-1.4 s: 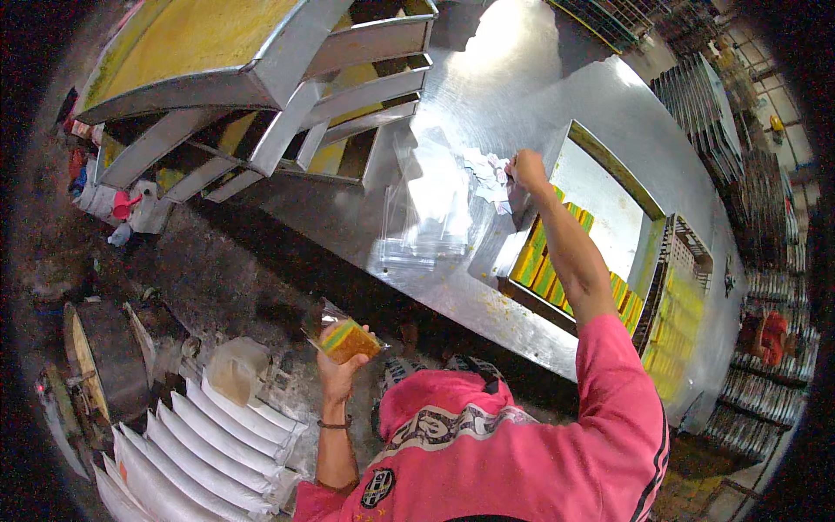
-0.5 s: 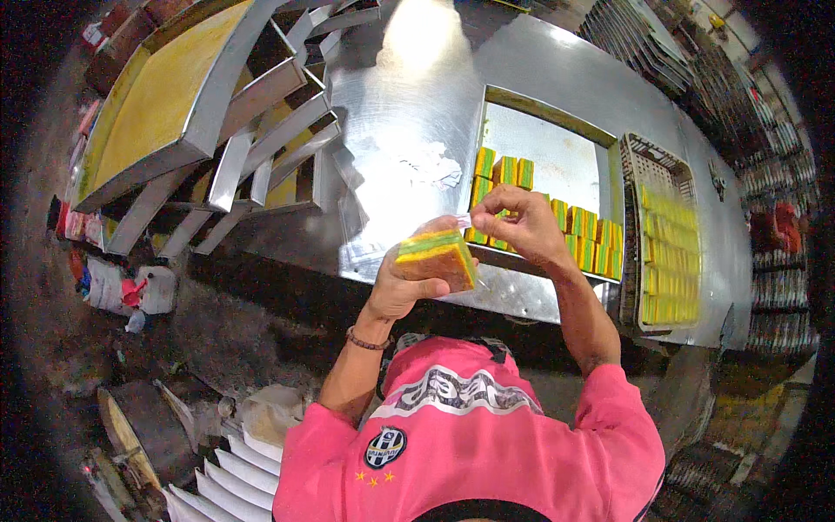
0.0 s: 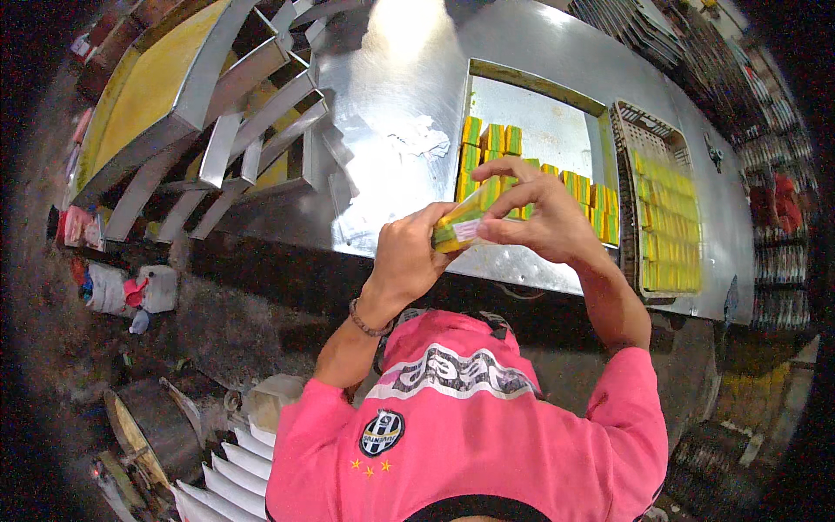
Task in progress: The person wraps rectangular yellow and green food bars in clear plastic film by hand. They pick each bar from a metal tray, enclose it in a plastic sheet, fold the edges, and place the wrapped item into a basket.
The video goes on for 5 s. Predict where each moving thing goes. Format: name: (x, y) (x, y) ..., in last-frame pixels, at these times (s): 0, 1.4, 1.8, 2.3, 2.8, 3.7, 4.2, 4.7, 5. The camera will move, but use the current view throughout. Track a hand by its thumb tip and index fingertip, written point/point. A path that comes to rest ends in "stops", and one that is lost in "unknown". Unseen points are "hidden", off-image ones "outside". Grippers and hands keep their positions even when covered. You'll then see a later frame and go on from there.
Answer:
plastic-wrapped yellow and green cake bar: (466, 219) (644, 179) (629, 124) (614, 130) (629, 132) stops
clear plastic wrapper: hidden hidden hidden hidden hidden (383, 132) (344, 240) (346, 203) (317, 164)
left hand: (466, 245)/(455, 208) (584, 235)/(562, 198) (526, 278)/(497, 259) (492, 293)/(468, 276) (379, 178)/(367, 175) (382, 134)/(377, 137) (379, 246)/(336, 251) (356, 219)/(356, 223) (342, 161)/(311, 161)
right hand: (485, 232)/(487, 220) (661, 187)/(658, 200) (637, 117)/(639, 128) (621, 108)/(620, 121) (647, 184)/(646, 173) (425, 161)/(436, 143) (499, 205)/(492, 203) (566, 224)/(558, 221) (566, 226)/(559, 222)

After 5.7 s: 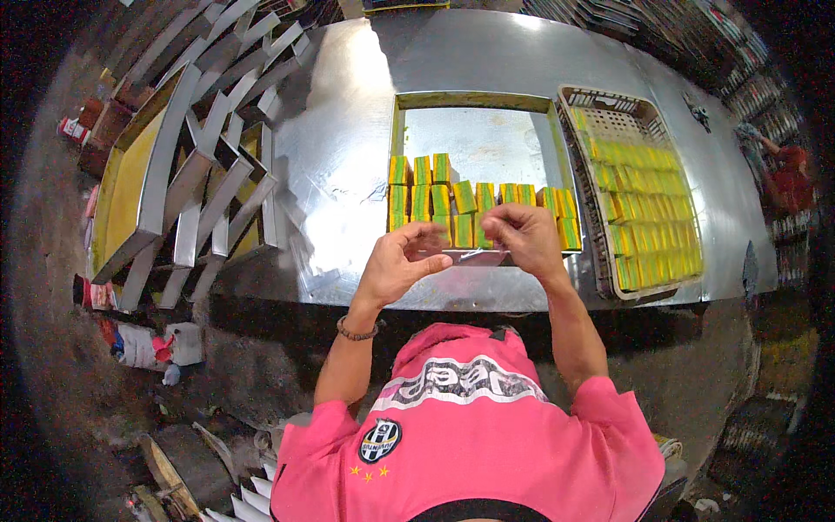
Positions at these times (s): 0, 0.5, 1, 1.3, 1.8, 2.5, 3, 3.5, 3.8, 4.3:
clear plastic wrapper: (467, 252) (458, 281) (463, 279) (456, 260) (445, 254) (397, 260) (359, 248) (338, 263) (352, 268) (355, 275)
yellow and green cake bar with brown top: (441, 168) (441, 168) (441, 168) (441, 168) (441, 168) (441, 168) (441, 168) (472, 170) (469, 173) (458, 212)
left hand: (447, 248)/(445, 240) (460, 257)/(452, 255) (443, 259)/(443, 255) (444, 242)/(447, 229) (451, 264)/(456, 239) (372, 243)/(377, 238) (329, 246)/(334, 238) (309, 259)/(310, 257) (327, 264)/(325, 259) (327, 275)/(330, 272)
right hand: (481, 227)/(480, 227) (469, 263)/(470, 252) (466, 272)/(457, 268) (463, 271)/(453, 261) (446, 271)/(425, 255) (410, 296)/(383, 267) (428, 171)/(442, 150) (467, 166)/(472, 164) (475, 187)/(466, 161) (496, 206)/(459, 188)

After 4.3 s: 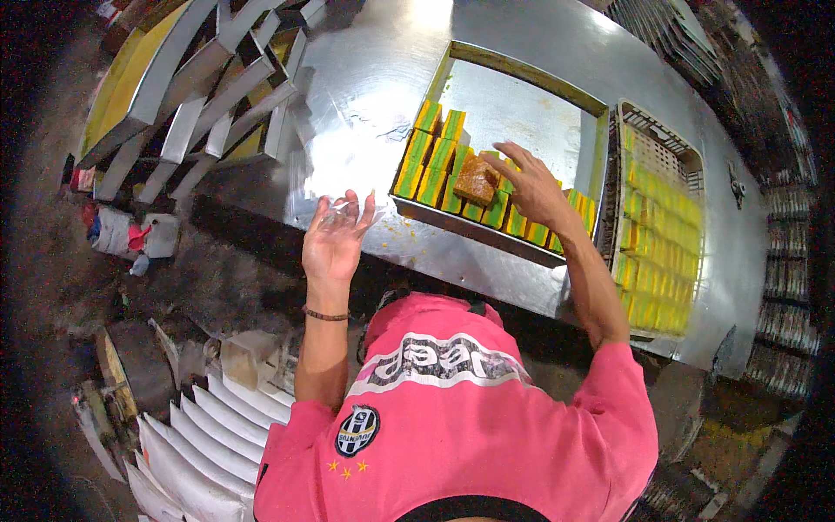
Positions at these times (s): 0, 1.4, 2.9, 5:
clear plastic wrapper: (350, 213) (407, 142) (458, 114) (489, 108)
yellow and green cake bar with brown top: (478, 180) (481, 206) (511, 196) (512, 192)
left hand: (319, 204)/(324, 202) (349, 101)/(352, 95) (457, 143)/(455, 87) (467, 164)/(489, 120)
right hand: (518, 189)/(488, 157) (456, 245)/(499, 157) (511, 230)/(534, 149) (494, 223)/(543, 144)

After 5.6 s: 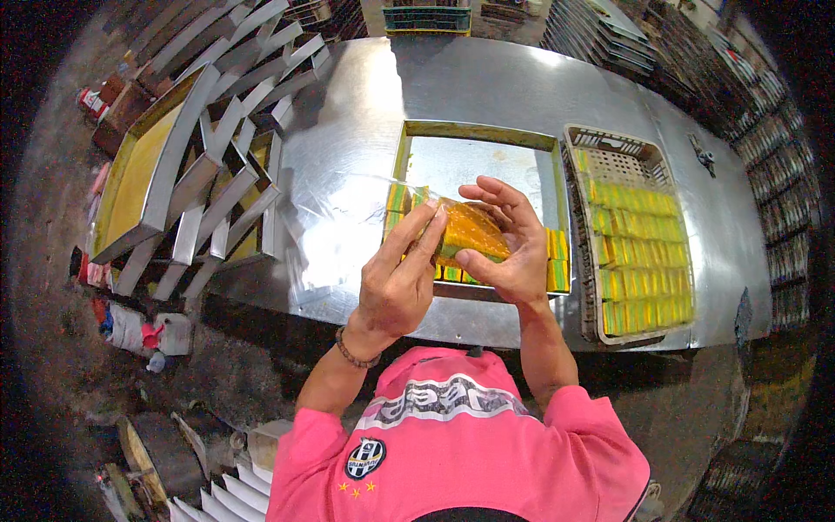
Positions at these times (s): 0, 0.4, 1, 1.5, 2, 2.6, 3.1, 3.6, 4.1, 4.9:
clear plastic wrapper: (391, 196) (413, 192) (405, 194) (369, 124) (371, 87) (359, 107) (357, 86) (364, 97) (333, 238) (289, 241)
yellow and green cake bar with brown top: (471, 234) (465, 220) (450, 207) (448, 195) (455, 182) (455, 194) (448, 179) (446, 186) (438, 178) (430, 212)
left hand: (421, 248)/(444, 211) (414, 236)/(403, 222) (422, 251)/(422, 253) (423, 246)/(418, 246) (435, 231)/(402, 199) (411, 219)/(407, 211) (403, 219)/(382, 207) (392, 217)/(389, 209) (423, 259)/(399, 240) (417, 269)/(398, 152)
right hand: (457, 256)/(482, 178) (445, 244)/(482, 182) (424, 238)/(438, 196) (421, 225)/(438, 181) (438, 213)/(459, 171) (434, 233)/(447, 190) (430, 217)/(451, 170) (425, 227)/(443, 183) (421, 221)/(440, 177) (417, 259)/(438, 189)

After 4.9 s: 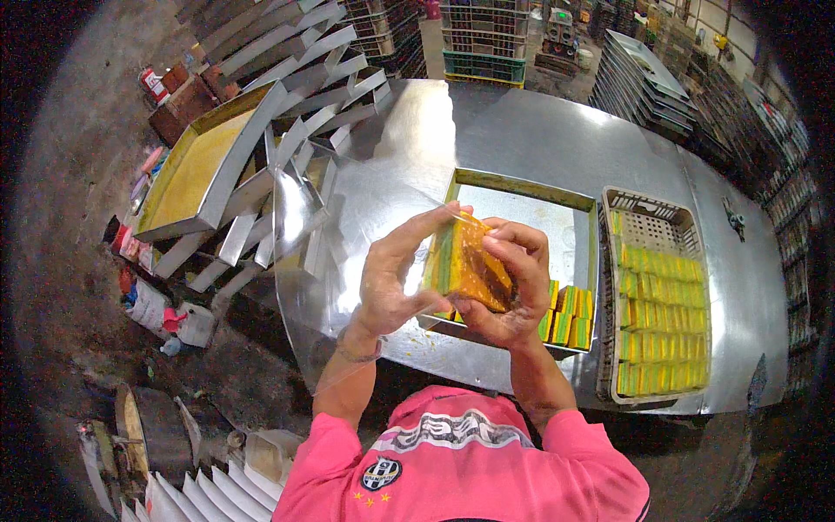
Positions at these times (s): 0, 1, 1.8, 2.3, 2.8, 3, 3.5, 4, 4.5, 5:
clear plastic wrapper: (346, 268) (351, 262) (340, 167) (376, 219) (381, 235) (384, 241) (366, 247) (379, 288) (395, 289) (421, 283)
yellow and green cake bar with brown top: (470, 262) (472, 268) (471, 242) (461, 282) (442, 299) (436, 300) (425, 312) (424, 319) (446, 324) (455, 321)
left hand: (453, 309)/(449, 206) (460, 309)/(453, 228) (427, 271)/(408, 237) (376, 226)/(361, 207) (374, 233)/(364, 223) (374, 236)/(365, 228) (380, 258)/(369, 248) (380, 296)/(361, 293) (376, 294)/(379, 295) (409, 296)/(421, 286)
right hand: (453, 301)/(479, 243) (457, 312)/(493, 238) (454, 267)/(462, 220) (457, 308)/(441, 259) (439, 323)/(418, 277) (436, 327)/(415, 284) (422, 330)/(398, 283) (428, 331)/(413, 297) (452, 331)/(445, 311) (461, 328)/(454, 306)

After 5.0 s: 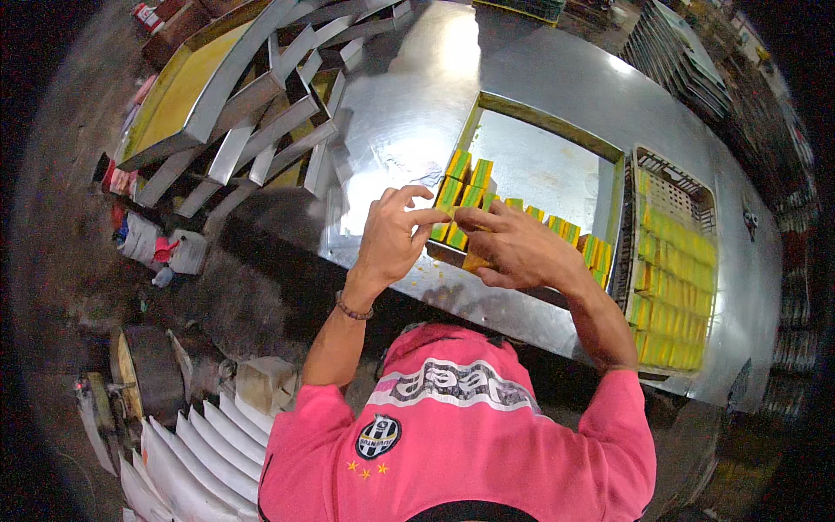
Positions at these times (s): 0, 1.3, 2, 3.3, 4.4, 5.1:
clear plastic wrapper: (444, 209) (483, 176) (523, 174) (520, 159) (492, 64) (494, 161)
yellow and green cake bar with brown top: (478, 256) (524, 229) (531, 266) (547, 223) (554, 190) (555, 212)
left hand: (428, 223)/(443, 213) (470, 225)/(495, 187) (483, 230)/(506, 170) (497, 240)/(499, 239) (509, 214)/(505, 205) (545, 257)/(539, 146)
right hand: (483, 265)/(477, 239) (509, 249)/(532, 196) (510, 290)/(537, 228) (507, 242)/(559, 215) (528, 215)/(567, 185) (527, 269)/(618, 209)

